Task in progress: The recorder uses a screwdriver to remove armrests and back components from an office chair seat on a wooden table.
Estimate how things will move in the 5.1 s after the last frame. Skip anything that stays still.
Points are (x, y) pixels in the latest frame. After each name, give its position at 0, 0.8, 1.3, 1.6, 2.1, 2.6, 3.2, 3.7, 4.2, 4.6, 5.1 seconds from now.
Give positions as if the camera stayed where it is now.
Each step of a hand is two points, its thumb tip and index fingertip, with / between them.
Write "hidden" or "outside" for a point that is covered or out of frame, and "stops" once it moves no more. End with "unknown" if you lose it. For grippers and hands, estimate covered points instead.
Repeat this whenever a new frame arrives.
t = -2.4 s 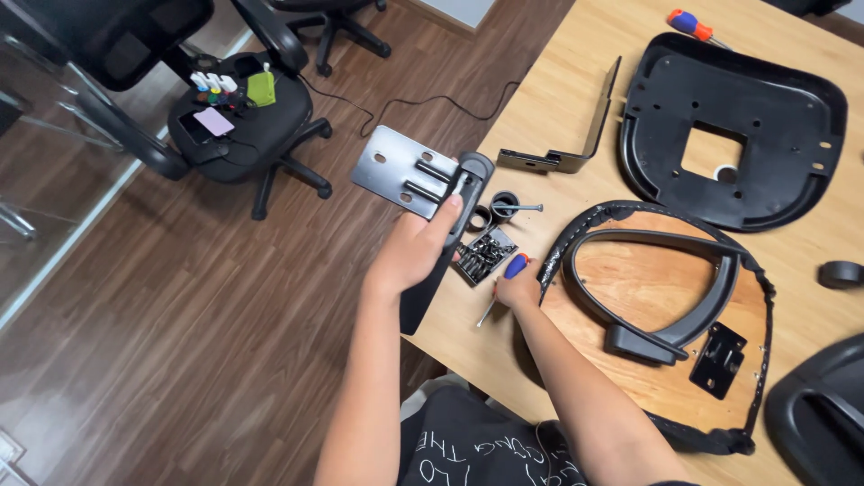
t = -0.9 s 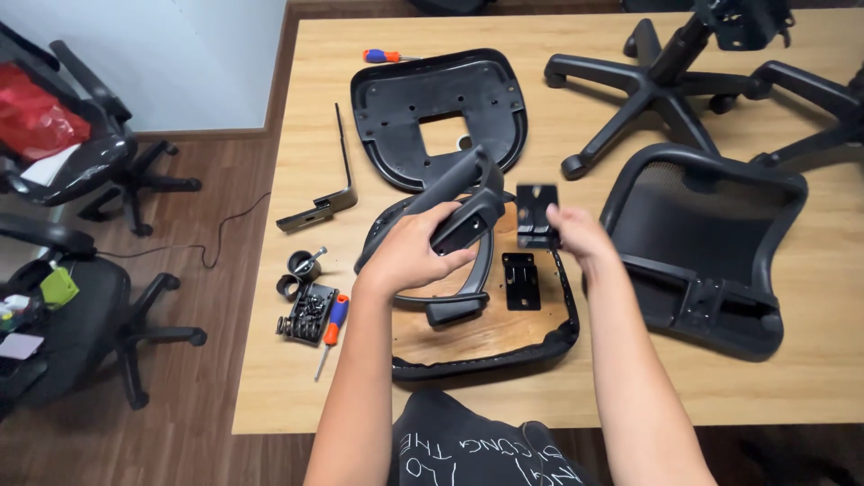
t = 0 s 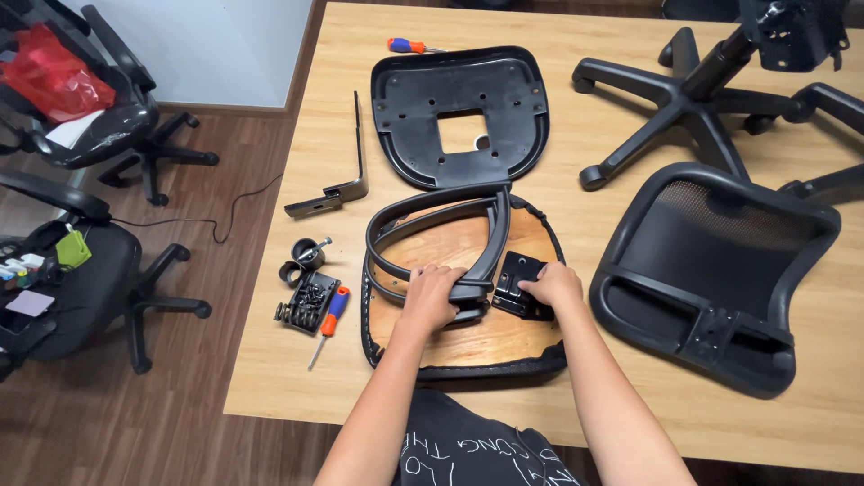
black loop armrest: (439, 236) (394, 158) (374, 124) (360, 106) (379, 91) (394, 85) (401, 97) stops
black loop armrest: (432, 267) (445, 256) (438, 221) (471, 173) (536, 102) (519, 97) (515, 115) stops
black metal mounting plate: (520, 281) (518, 274) (518, 274) (518, 274) (518, 274) (518, 274) (518, 274) (518, 274) (512, 277) (521, 286) (486, 257)
black metal mounting plate: (532, 305) (532, 305) (532, 305) (532, 305) (532, 305) (532, 305) (532, 305) (532, 305) (532, 305) (532, 312) (485, 288)
left hand: (453, 304)/(465, 272) (417, 240)/(418, 200) (396, 204)/(398, 170) (390, 182)/(390, 148) (427, 152)/(420, 120) (434, 141)/(428, 112) (434, 153)/(431, 125) (438, 165)/(433, 152) (456, 251)/(451, 234) (395, 273)/(376, 257) (417, 246)/(412, 246)
right hand: (519, 289)/(541, 282) (450, 333)/(440, 294) (434, 279)/(440, 265) (464, 232)/(469, 213) (485, 114)/(504, 120) (472, 129)/(489, 117) (474, 155)/(484, 133) (494, 165)/(496, 158) (505, 274)/(533, 245) (517, 281)/(529, 275) (486, 248)/(480, 236)

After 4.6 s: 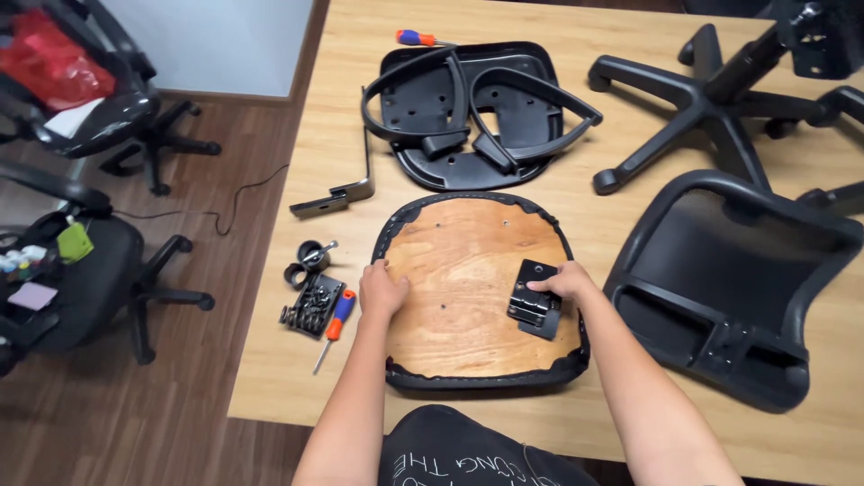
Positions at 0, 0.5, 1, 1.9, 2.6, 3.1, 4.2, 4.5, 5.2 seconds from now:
black metal mounting plate: (533, 293) (498, 264) (344, 299) (285, 357) (290, 347) stops
black metal mounting plate: (544, 320) (497, 296) (353, 334) (306, 358) hidden hidden hidden hidden hidden
padded seat with plywood underside: (479, 290) (479, 290) (479, 290) (479, 290) (479, 290) (479, 290) (480, 283) (488, 254) (486, 289)
left hand: (405, 278)/(386, 261) (428, 251)/(423, 250) (345, 303)/(347, 311) (280, 362)/(276, 360) (280, 342)/(267, 347) (353, 255)/(351, 263) (373, 213)/(389, 241) (360, 185)/(380, 208) (402, 296)/(376, 260)
right hand: (529, 287)/(540, 281) (499, 254)/(493, 241) (349, 287)/(346, 278) (315, 346)/(305, 333) (319, 332)/(319, 334) (441, 233)/(438, 236) (574, 214)/(568, 234) (617, 179)/(605, 197) (588, 293)/(581, 272)

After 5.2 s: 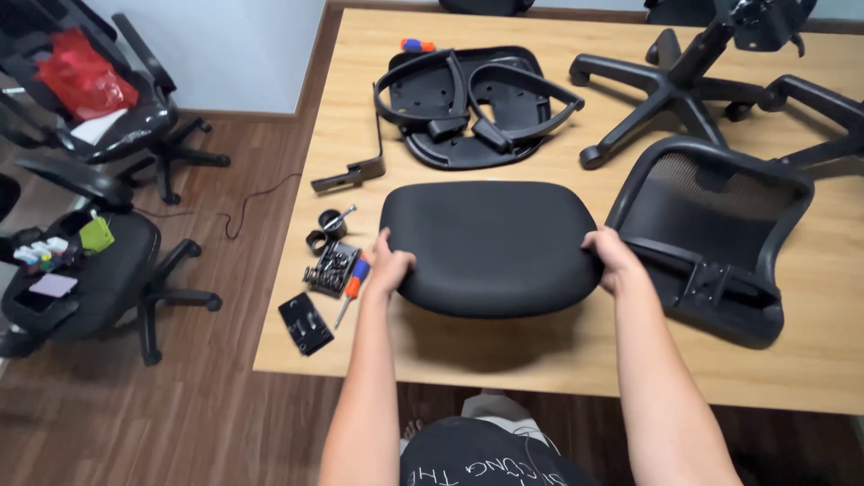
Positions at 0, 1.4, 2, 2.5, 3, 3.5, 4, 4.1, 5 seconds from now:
padded seat with plywood underside: (489, 247) (474, 268) stops
black mesh backrest: (705, 236) (700, 246) (686, 255) (675, 253) (555, 188) (474, 208) (478, 199) (477, 196) (460, 188)
left hand: (410, 259)/(385, 231) (546, 216)/(540, 203) (591, 235)/(592, 217) (638, 251)/(635, 226) (517, 205)/(507, 195) (417, 239)/(410, 232) (429, 222)/(425, 211) (434, 219)/(428, 209) (496, 201)/(496, 147)
right hand: (581, 244)/(574, 229) (627, 228)/(642, 221) (637, 250)/(655, 250) (648, 237)/(664, 240) (526, 196)/(539, 193) (424, 227)/(439, 221) (466, 207)/(484, 192) (471, 201)/(486, 184) (547, 166)/(558, 153)

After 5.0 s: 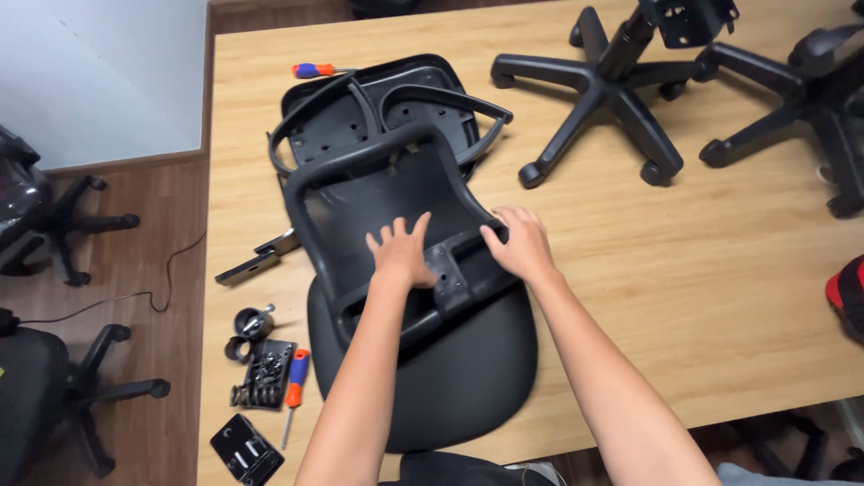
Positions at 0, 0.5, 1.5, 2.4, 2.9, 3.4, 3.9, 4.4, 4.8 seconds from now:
black mesh backrest: (394, 236) (360, 259) (360, 259) (383, 241) (383, 245) (392, 253) (388, 259) (385, 253) (414, 280)
five-leg chair base with seat mechanism: (602, 82) (602, 82) (592, 114) (576, 133) (550, 158) (529, 176) (529, 179) (553, 171) (553, 171)
left hand: (433, 281)/(420, 212) (541, 173)/(528, 147) (516, 188)/(520, 181) (458, 215)/(435, 233) (447, 239)/(427, 262) (451, 256)/(429, 277) (438, 279)/(419, 274) (374, 316)/(352, 295) (374, 355)/(349, 330)
right hand: (482, 230)/(492, 210) (596, 166)/(611, 151) (622, 205)/(638, 193) (598, 228)/(615, 188) (554, 257)/(576, 216) (517, 281)/(543, 234) (508, 281)/(526, 248) (430, 282)/(445, 248) (429, 340)/(433, 295)

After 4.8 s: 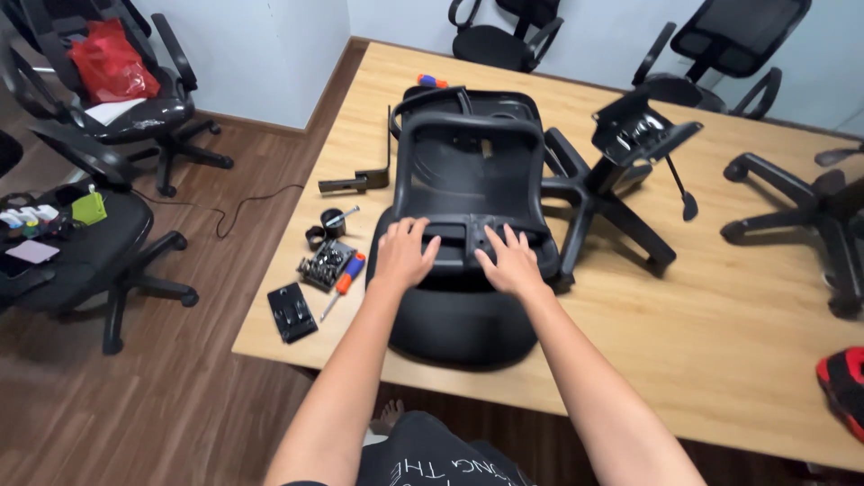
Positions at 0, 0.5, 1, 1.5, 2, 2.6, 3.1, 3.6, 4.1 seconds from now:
left hand: (438, 240)/(424, 219) (472, 280)/(464, 239) (464, 298)/(454, 241) (460, 307)/(449, 243) (469, 301)/(456, 238) (462, 300)/(450, 240) (462, 300)/(450, 240) (457, 299)/(444, 239) (440, 372)/(424, 368)
right hand: (478, 255)/(489, 227) (498, 286)/(514, 242) (490, 295)/(519, 248) (524, 291)/(564, 242) (533, 283)/(575, 233) (534, 286)/(573, 237) (534, 288)/(574, 239) (534, 289)/(573, 238) (507, 411)/(511, 396)

